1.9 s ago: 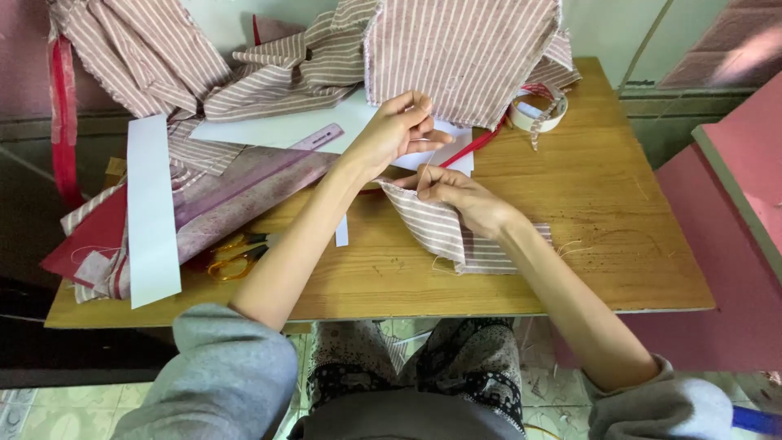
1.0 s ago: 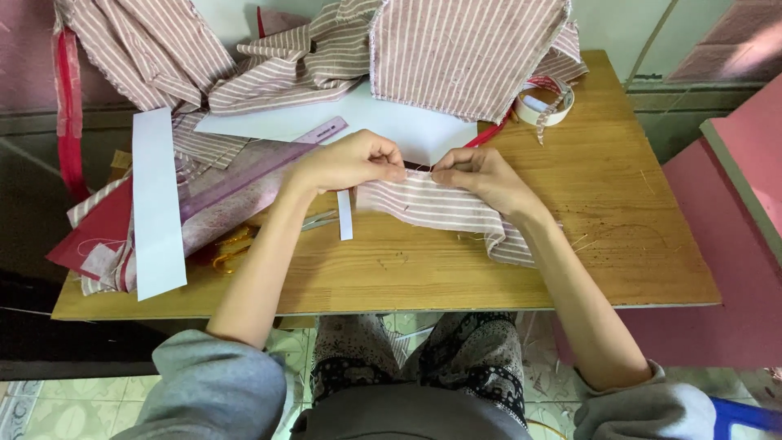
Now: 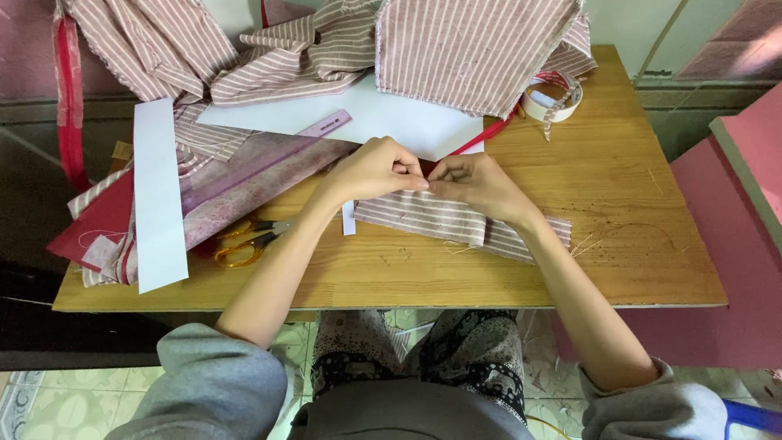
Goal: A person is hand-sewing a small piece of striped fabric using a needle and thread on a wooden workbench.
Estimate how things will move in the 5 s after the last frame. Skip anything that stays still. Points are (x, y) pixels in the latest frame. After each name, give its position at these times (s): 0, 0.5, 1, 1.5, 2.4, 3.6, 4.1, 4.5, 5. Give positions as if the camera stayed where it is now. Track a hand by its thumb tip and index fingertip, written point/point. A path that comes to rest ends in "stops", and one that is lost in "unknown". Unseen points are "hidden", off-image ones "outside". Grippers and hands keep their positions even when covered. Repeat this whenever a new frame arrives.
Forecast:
small striped fabric strip: (459, 222) (451, 216) (446, 212) (446, 219) (453, 222) stops
left hand: (428, 193)/(423, 193) (399, 199)/(392, 200) (392, 202)/(389, 201) (395, 201)/(392, 201) (406, 205)/(399, 205) (392, 216)/(403, 208) (392, 214)/(402, 205) (394, 214)/(403, 205) (402, 203)/(404, 202)
right hand: (423, 191)/(421, 187) (471, 214)/(473, 196) (475, 190)/(479, 189) (423, 216)/(413, 184) (416, 194)/(409, 208) (417, 195)/(412, 192) (419, 194)/(413, 195) (419, 195)/(413, 195) (411, 201)/(407, 199)

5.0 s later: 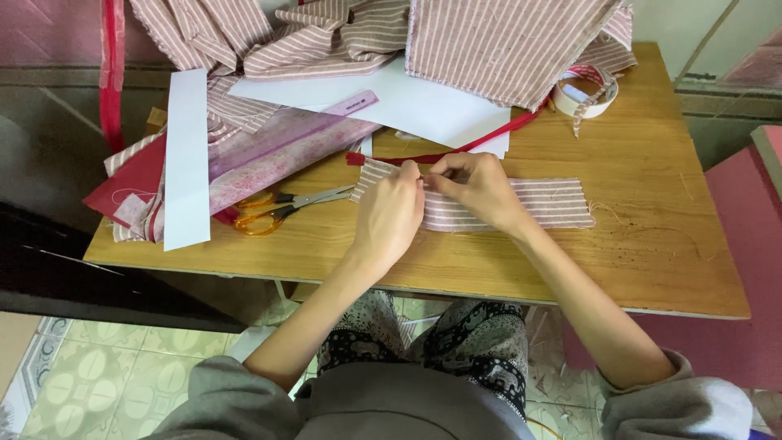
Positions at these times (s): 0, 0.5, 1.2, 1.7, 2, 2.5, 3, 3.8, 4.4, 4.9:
sewing needle with white thread: (422, 178) (424, 170) (419, 160) (413, 168) (420, 166) (433, 163) (410, 129) (442, 86) (390, 157) (429, 172)
left hand: (417, 187)/(419, 186) (421, 177)/(417, 185) (405, 153)/(422, 151) (400, 142)/(420, 160) (435, 172)/(431, 189) (435, 165)/(433, 150) (402, 97)/(410, 103) (438, 80)/(460, 76) (368, 136)/(390, 125) (425, 186)/(421, 193)
right hand: (426, 185)/(423, 183) (429, 180)/(424, 173) (426, 176)/(423, 170) (423, 180)/(418, 172) (429, 180)/(424, 177) (432, 175)/(425, 171) (438, 169)/(438, 173) (436, 183)/(437, 191) (441, 187)/(436, 181) (438, 196)/(433, 187)

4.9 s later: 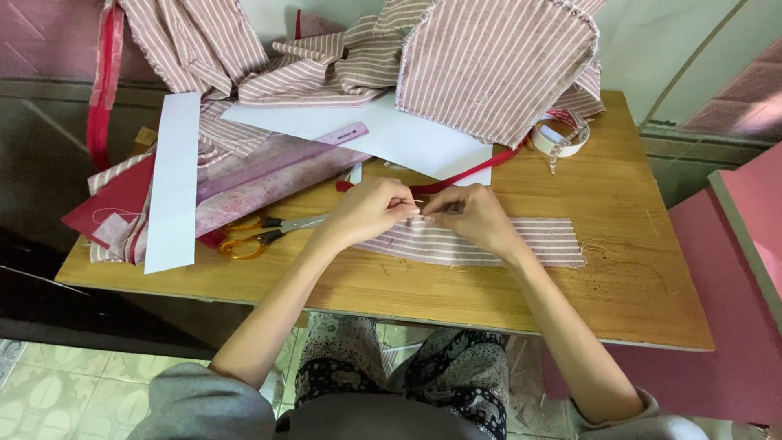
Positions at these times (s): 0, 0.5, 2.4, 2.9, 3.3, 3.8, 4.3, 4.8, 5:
sewing needle with white thread: (417, 202) (415, 194) (413, 265) (413, 265) (413, 265) (414, 262) (413, 240) (412, 217) (414, 216)
black door: (51, 303) (51, 303) (51, 303) (36, 304) (21, 305) outside stops
left hand: (413, 215)/(409, 222) (415, 212)/(411, 215) outside unknown

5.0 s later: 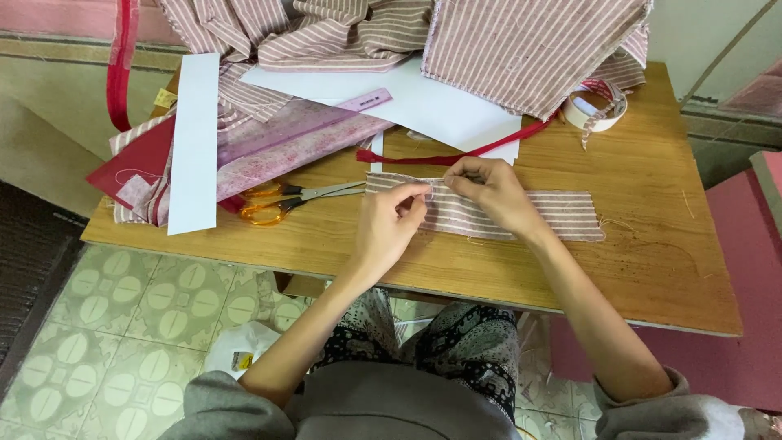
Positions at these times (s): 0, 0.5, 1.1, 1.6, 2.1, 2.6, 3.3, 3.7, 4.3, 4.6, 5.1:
sewing needle with white thread: (433, 189) (431, 187) (430, 177) (420, 163) (428, 176) (427, 182) (444, 139) (460, 99) (455, 88) (440, 188) (408, 172)
left hand: (420, 203)/(432, 195) (421, 202)/(433, 194) (429, 165)/(425, 172) (422, 144)/(428, 143) (420, 169)/(422, 176) (424, 189)/(429, 183) (448, 126)/(455, 138) (463, 94)/(467, 97) (452, 81)/(459, 85) (438, 203)/(438, 192) (398, 169)/(417, 165)
right hand: (450, 186)/(442, 186) (446, 191)/(439, 188) (435, 191)/(428, 183) (441, 193)/(434, 188) (445, 186)/(437, 185) (447, 184)/(438, 182) (440, 194)/(439, 191) (456, 184)/(459, 189) (446, 193)/(448, 198) (452, 201)/(448, 204) (450, 199)/(448, 197)

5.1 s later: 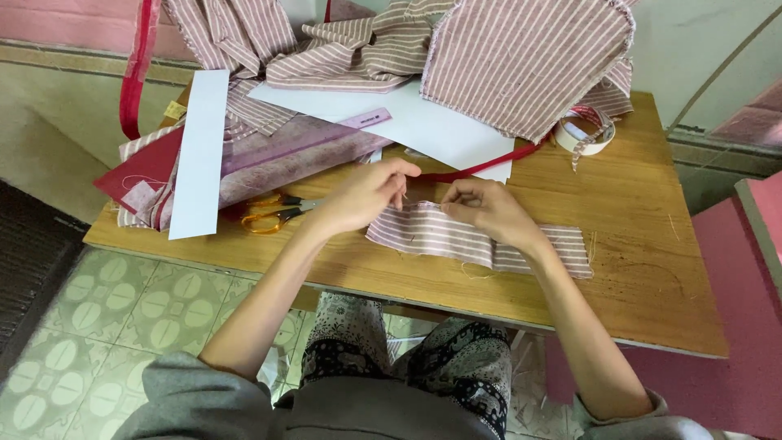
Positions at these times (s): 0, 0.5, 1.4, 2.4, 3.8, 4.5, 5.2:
small striped fabric strip: (477, 242) (477, 242) (470, 256) (480, 247) (485, 216) (491, 50) (438, 103)
sewing needle with white thread: (404, 186) (419, 178) (455, 153) (438, 205) (456, 161) outside outside
left hand: (395, 182)/(413, 179) (419, 157)/(441, 155) (454, 137)/(477, 141) (427, 216)/(436, 208) (453, 165)/(454, 166) outside outside
right hand: (444, 212)/(442, 211) (445, 210)/(444, 208) (432, 217)/(433, 218) (447, 210)/(447, 215) (458, 167)/(455, 160) (491, 20)/(492, 19) (447, 48)/(448, 57)

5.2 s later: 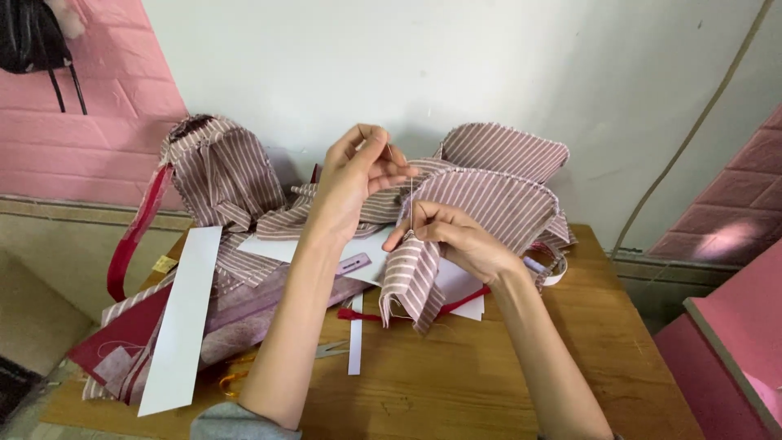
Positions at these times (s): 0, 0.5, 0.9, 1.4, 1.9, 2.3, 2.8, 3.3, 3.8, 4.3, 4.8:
small striped fabric strip: (414, 276) (437, 254) (472, 238) (475, 245) (463, 243) (451, 233) (457, 247) (475, 248) (471, 247) (465, 245) (391, 253)
sewing needle with white thread: (391, 149) (430, 166) (457, 184) (461, 184) (453, 173) (456, 174) (392, 139) hidden hidden hidden hidden
left hand: (381, 133)/(386, 143) (427, 175)/(434, 166) (452, 197)/(456, 202) (450, 191)/(461, 196) (452, 165)/(438, 164) (461, 177)/(461, 174) (384, 138)/(394, 141) (447, 183)/(454, 206) (446, 218)/(436, 224) (429, 211)/(420, 219) (414, 198)/(401, 212)
right hand: (418, 236)/(419, 239) (444, 217)/(441, 220) (466, 191)/(466, 189) (467, 189)/(464, 190) (452, 190)/(445, 187) (458, 182)/(455, 185) (460, 208)/(451, 210) (459, 207)/(455, 203) (482, 234)/(480, 218) (506, 224)/(503, 231) (425, 267)/(433, 251)

